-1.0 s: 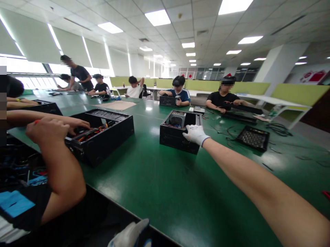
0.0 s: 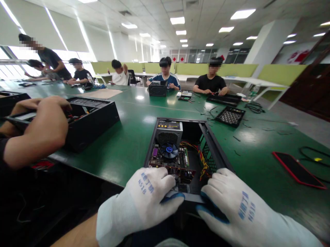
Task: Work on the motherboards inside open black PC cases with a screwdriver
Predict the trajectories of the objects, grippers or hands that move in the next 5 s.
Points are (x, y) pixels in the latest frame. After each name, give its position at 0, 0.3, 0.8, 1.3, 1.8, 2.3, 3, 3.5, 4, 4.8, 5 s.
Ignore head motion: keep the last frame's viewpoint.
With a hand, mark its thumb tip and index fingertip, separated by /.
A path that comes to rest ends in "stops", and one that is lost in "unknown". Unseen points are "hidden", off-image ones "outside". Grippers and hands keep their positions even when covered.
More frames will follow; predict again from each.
open black PC case: (183, 161) (186, 172) (189, 175) (189, 176) (189, 175) (191, 177) (186, 177) (184, 180) stops
round CPU fan with blue label: (169, 150) (169, 150) (168, 157) (172, 155) (189, 143) (190, 147) hidden hidden hidden hidden hidden
left hand: (179, 194)/(172, 190) (181, 211)/(168, 212) (179, 208)/(167, 210) (180, 209)/(168, 212) (180, 209)/(168, 211) (179, 207)/(171, 206) (174, 163)/(176, 157) (169, 165)/(174, 157) (170, 162)/(172, 158) (170, 160)/(172, 155) (168, 159)/(171, 155)
right hand: (201, 207)/(207, 204) (208, 226)/(202, 213) (175, 171)/(176, 162) (181, 168)/(180, 167) (193, 152)/(195, 152) (187, 145)/(193, 143) (192, 145)/(192, 144) (193, 148)/(194, 147) stops

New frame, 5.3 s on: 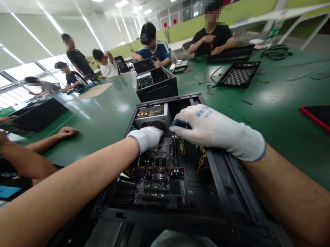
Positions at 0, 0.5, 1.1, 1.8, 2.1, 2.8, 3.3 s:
left hand: (158, 144)/(161, 140) (162, 151)/(165, 142) (162, 155)/(166, 145) (160, 151)/(163, 144) stops

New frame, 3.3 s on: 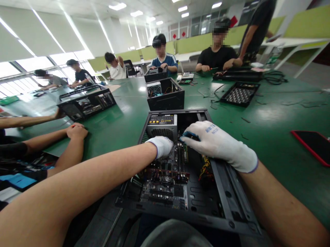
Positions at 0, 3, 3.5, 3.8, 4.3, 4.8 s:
open black PC case: (178, 170) (179, 167) (179, 168) (179, 170) (177, 172) (174, 161)
right hand: (182, 139)/(186, 136) (182, 139)/(185, 136) (181, 139)/(185, 136) (181, 140)/(185, 136) (182, 136)/(186, 137) (216, 156)/(223, 136)

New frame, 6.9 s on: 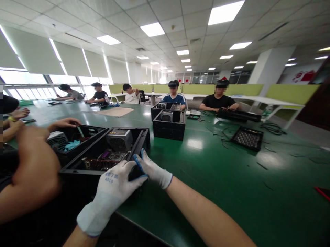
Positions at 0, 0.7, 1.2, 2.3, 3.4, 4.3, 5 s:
open black PC case: (111, 158) (109, 157) (111, 157) (93, 144) stops
open black PC case: (169, 124) (166, 127) (172, 136) (235, 209) (266, 246) (245, 234) (244, 226)
round CPU fan with yellow-green label: hidden hidden hidden (199, 180) (194, 188) (213, 170) (214, 175)
left hand: (143, 173)/(137, 164) (134, 160)/(134, 160) (135, 160)/(134, 159) (195, 227)/(183, 233) outside outside (192, 237)/(196, 234)
right hand: (133, 161)/(133, 150) (168, 131)/(169, 126) (175, 139)/(182, 136) outside (203, 205)/(204, 195) (222, 183)/(221, 181) (215, 173)/(215, 170)

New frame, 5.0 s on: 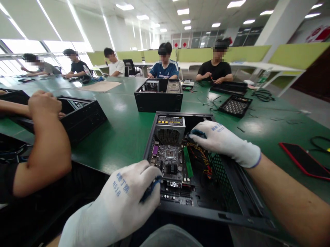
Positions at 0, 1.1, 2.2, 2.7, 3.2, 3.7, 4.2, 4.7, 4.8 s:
open black PC case: (192, 168) (180, 172) stops
left hand: (155, 182)/(160, 179) (167, 158)/(173, 148) (171, 156)/(175, 151) (171, 155)/(174, 152) (171, 155)/(174, 152) (171, 155)/(174, 152) (171, 156)/(173, 150) (171, 160)/(175, 153) (171, 159)/(174, 151)
right hand: (190, 135)/(192, 133) (194, 139)/(193, 138) stops

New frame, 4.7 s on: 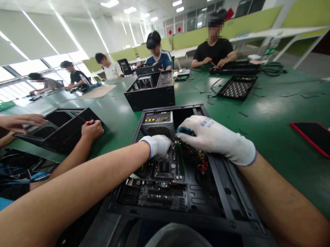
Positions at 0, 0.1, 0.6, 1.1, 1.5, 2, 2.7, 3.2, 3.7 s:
open black PC case: (175, 169) (175, 168) (176, 167) (176, 167) (177, 170) (159, 159) (52, 131) stops
left hand: (165, 158)/(169, 149) (164, 157)/(169, 148) (163, 154)/(168, 149) (163, 156)/(169, 149) (170, 158)/(172, 142) (166, 167)/(157, 171) (138, 165)/(140, 164) (138, 167)/(146, 166) unknown
right hand: (178, 136)/(180, 133) (178, 135)/(180, 133) (178, 135)/(180, 133) (178, 135)/(180, 133) (185, 129)/(188, 119) (200, 141)/(205, 125) (118, 126)/(121, 120) (147, 98)/(149, 92) (150, 97)/(151, 92)

